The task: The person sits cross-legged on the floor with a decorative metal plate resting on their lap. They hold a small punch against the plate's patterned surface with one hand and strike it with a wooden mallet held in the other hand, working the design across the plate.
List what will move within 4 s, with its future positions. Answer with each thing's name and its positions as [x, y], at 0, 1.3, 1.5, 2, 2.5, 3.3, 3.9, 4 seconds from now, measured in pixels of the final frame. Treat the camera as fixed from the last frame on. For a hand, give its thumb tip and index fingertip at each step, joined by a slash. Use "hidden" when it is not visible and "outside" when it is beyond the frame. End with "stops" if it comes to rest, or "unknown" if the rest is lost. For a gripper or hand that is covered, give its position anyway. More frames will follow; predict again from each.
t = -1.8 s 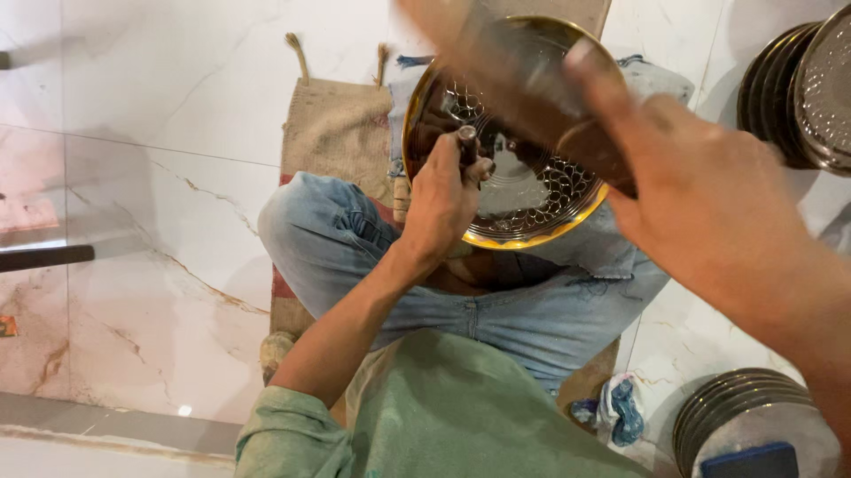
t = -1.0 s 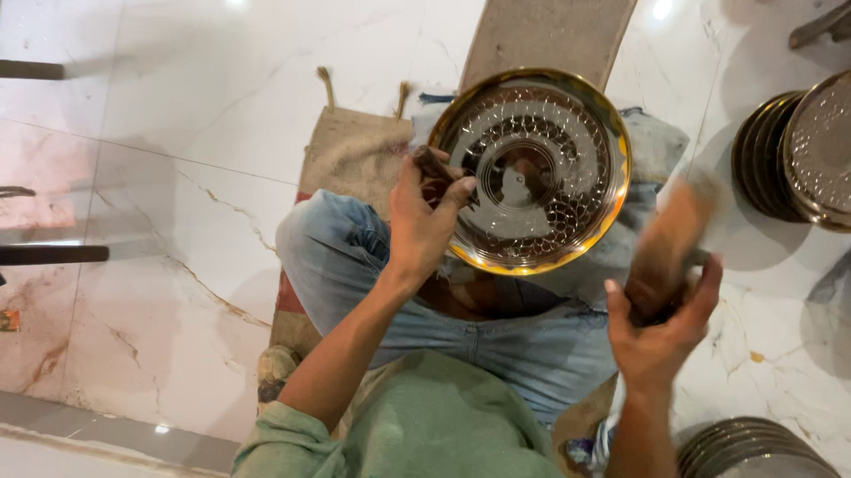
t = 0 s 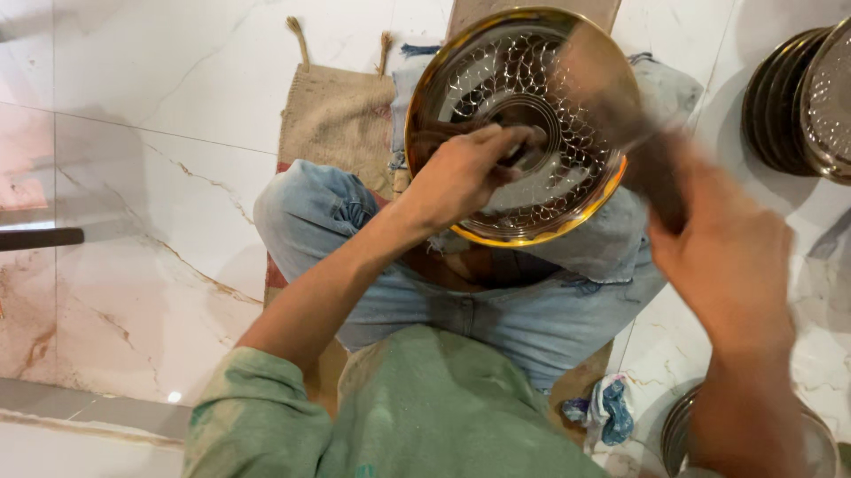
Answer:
wooden mallet stick: [658, 173] [691, 207] [651, 165] [564, 160] [656, 172] [652, 270] [672, 176] [653, 184]
small metal punch: [519, 149] [536, 158] [506, 148] [443, 182] [499, 151] [518, 149] [502, 152] [486, 153]
left hand: [519, 179]/[535, 136] [523, 180]/[547, 142] [508, 172]/[513, 137] [468, 175]/[450, 174] [501, 174]/[496, 150] [513, 180]/[528, 131] [501, 178]/[509, 136] [492, 176]/[493, 140]
right hand: [647, 203]/[699, 120] [637, 228]/[698, 168] [636, 195]/[671, 95] [588, 165]/[490, 99] [667, 195]/[637, 108] [613, 275]/[695, 229] [638, 213]/[661, 117] [646, 206]/[622, 113]

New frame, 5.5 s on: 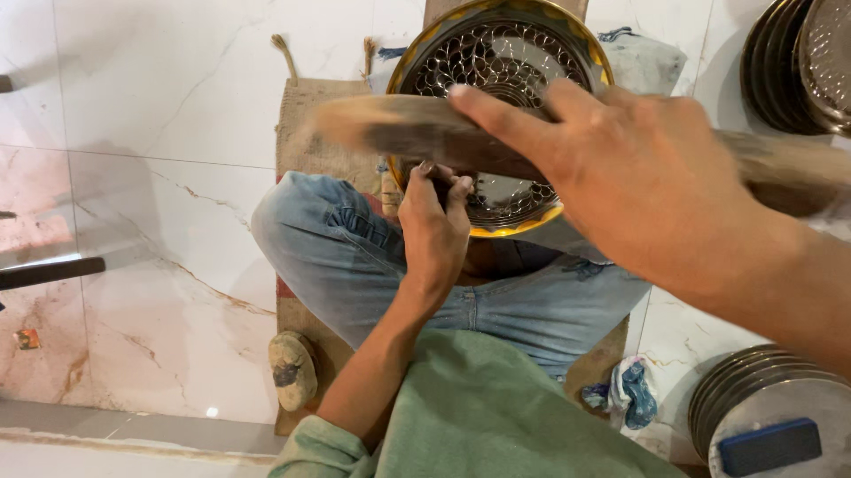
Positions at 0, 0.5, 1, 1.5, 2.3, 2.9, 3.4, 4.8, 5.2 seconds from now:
wooden mallet stick: [578, 149] [638, 126] [695, 215] [582, 308] [593, 291] [593, 291] [593, 291] [611, 122] [621, 150]
small metal punch: [441, 183] [475, 164] [534, 193] [441, 106] [420, 157] [432, 163] [416, 142] [465, 146] [439, 167]
left hand: [465, 181]/[449, 169] [487, 178]/[478, 154] [526, 207]/[546, 182] [466, 135]/[463, 105] [418, 148]/[413, 134] [425, 155]/[427, 144] [441, 158]/[433, 136] [477, 164]/[467, 131] [463, 169]/[444, 162]
right hand: [574, 157]/[477, 106] [621, 158]/[616, 48] [629, 249]/[684, 192] [596, 313]/[657, 289] [672, 336]/[765, 301] [702, 329]/[811, 289] unknown

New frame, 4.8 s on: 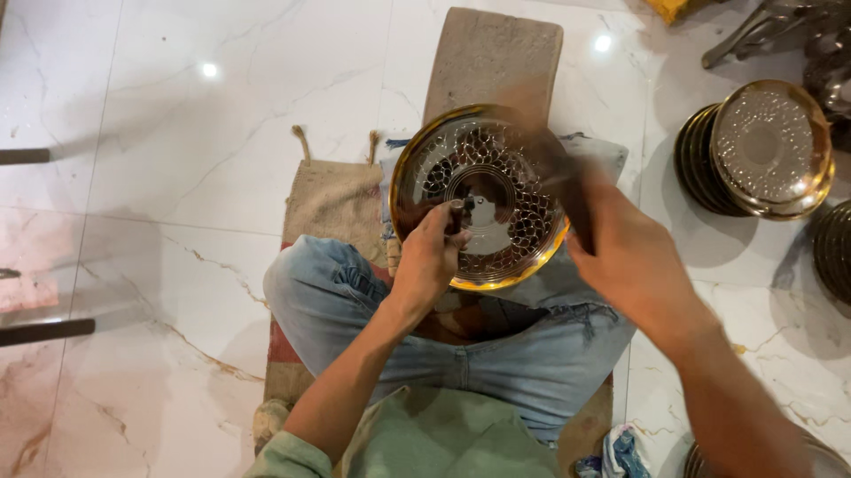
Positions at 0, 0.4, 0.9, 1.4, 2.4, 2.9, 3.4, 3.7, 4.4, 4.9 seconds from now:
wooden mallet stick: [576, 199] [586, 220] [565, 262] [618, 323] [619, 285] [594, 213] [625, 301] [593, 373] [654, 331] [611, 231]
small metal punch: [455, 218] [431, 236] [413, 245] [529, 262] [457, 240] [461, 240] [514, 258] [526, 292] [533, 270] [449, 249]
left hand: [465, 234]/[457, 206] [453, 238]/[436, 232] [443, 237]/[423, 219] [507, 278]/[542, 253] [478, 247]/[462, 224] [476, 253]/[463, 227] [503, 277]/[527, 248] [509, 298]/[539, 287] [516, 287]/[548, 264] [473, 252]/[452, 229]
right hand: [575, 239]/[591, 176] [555, 221]/[485, 168] [575, 285]/[550, 213] [582, 330]/[621, 303] [593, 302]/[625, 229] [595, 226]/[538, 163] [611, 321]/[633, 265] [576, 372]/[633, 350] [599, 348]/[655, 306] [612, 255]/[602, 184]

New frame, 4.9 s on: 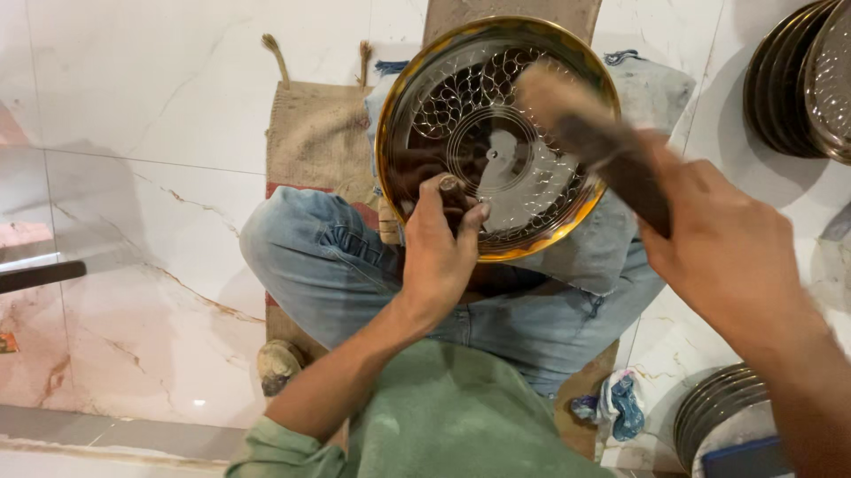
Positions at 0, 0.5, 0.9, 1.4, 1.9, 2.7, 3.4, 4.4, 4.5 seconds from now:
wooden mallet stick: [652, 193] [644, 156] [665, 184] [618, 310] [700, 317] [645, 197] [608, 168] [636, 295] [621, 296]
small metal punch: [453, 200] [448, 206] [506, 188] [543, 228] [557, 220] [473, 188] [448, 208] [546, 222] [544, 210]
left hand: [482, 205]/[458, 178] [472, 206]/[454, 193] [502, 211]/[516, 175] [533, 243]/[566, 214] [533, 236]/[576, 211] [487, 202]/[475, 177] [471, 201]/[454, 195] [531, 230]/[551, 206] [535, 221]/[554, 200]
right hand: [647, 218]/[651, 131] [603, 178]/[519, 101] [661, 232]/[644, 153] [597, 317]/[648, 276] [638, 303]/[729, 285] [662, 227]/[621, 127] [610, 191]/[516, 101] [610, 298]/[678, 260] [593, 313]/[646, 262]

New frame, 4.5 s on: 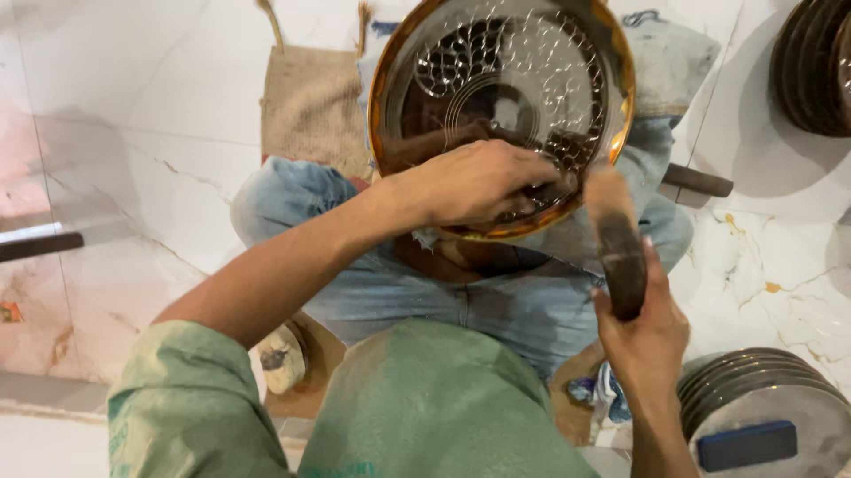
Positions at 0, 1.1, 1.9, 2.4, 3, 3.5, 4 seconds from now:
wooden mallet stick: [625, 279] [659, 161] [631, 148] [686, 183] [641, 240] [724, 290] [742, 168]
small metal punch: [548, 187] [486, 152] [444, 189] [500, 156] [532, 152] [558, 173] [528, 137]
left hand: [538, 198]/[559, 176] [498, 170]/[496, 136] [469, 172]/[449, 166] [507, 174]/[508, 141] [522, 168]/[543, 128] [531, 189]/[581, 159] [507, 159]/[544, 118]
right hand: [595, 295]/[653, 244] [667, 190]/[628, 86] [603, 168]/[503, 64] [692, 212]/[689, 111] [636, 267]/[672, 201] [638, 299]/[756, 288] [686, 228]/[740, 147]

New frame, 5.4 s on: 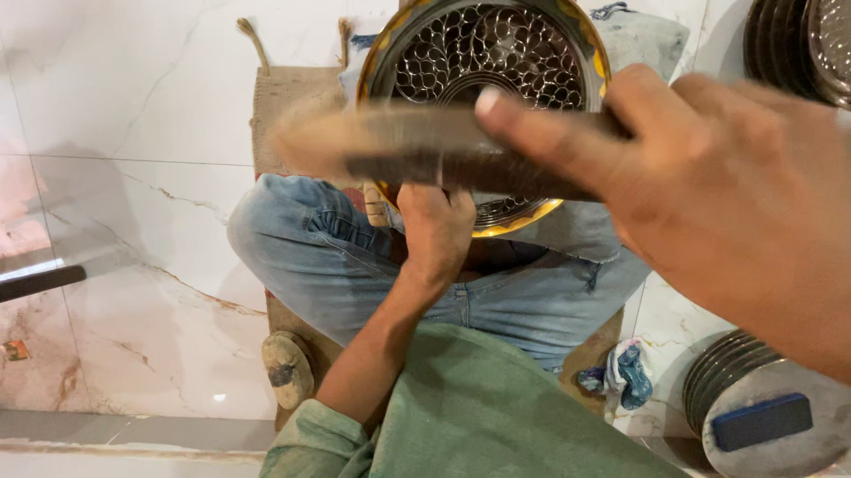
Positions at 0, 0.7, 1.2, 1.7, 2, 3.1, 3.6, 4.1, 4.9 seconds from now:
wooden mallet stick: [592, 157] [685, 165] [744, 128] [621, 152] [584, 156] [645, 145] [676, 122] [706, 107] [696, 148]
small metal punch: hidden [497, 143] [498, 121] [443, 145] [340, 136] [511, 125] [509, 127] [524, 130] [539, 143]
left hand: [460, 169]/[452, 152] [503, 163]/[500, 134] [500, 147]/[499, 98] [465, 149]/[447, 135] [378, 127]/[353, 127] [522, 147]/[512, 98] [523, 154]/[515, 110] [528, 155]/[531, 110] [537, 174]/[541, 136]
right hand: [627, 166]/[511, 86] [693, 188]/[673, 97] [669, 185]/[783, 88] [649, 172]/[544, 91] [580, 198]/[587, 102] [621, 189]/[693, 91] [693, 140]/[692, 30] [696, 160]/[684, 59] [676, 186]/[717, 88]

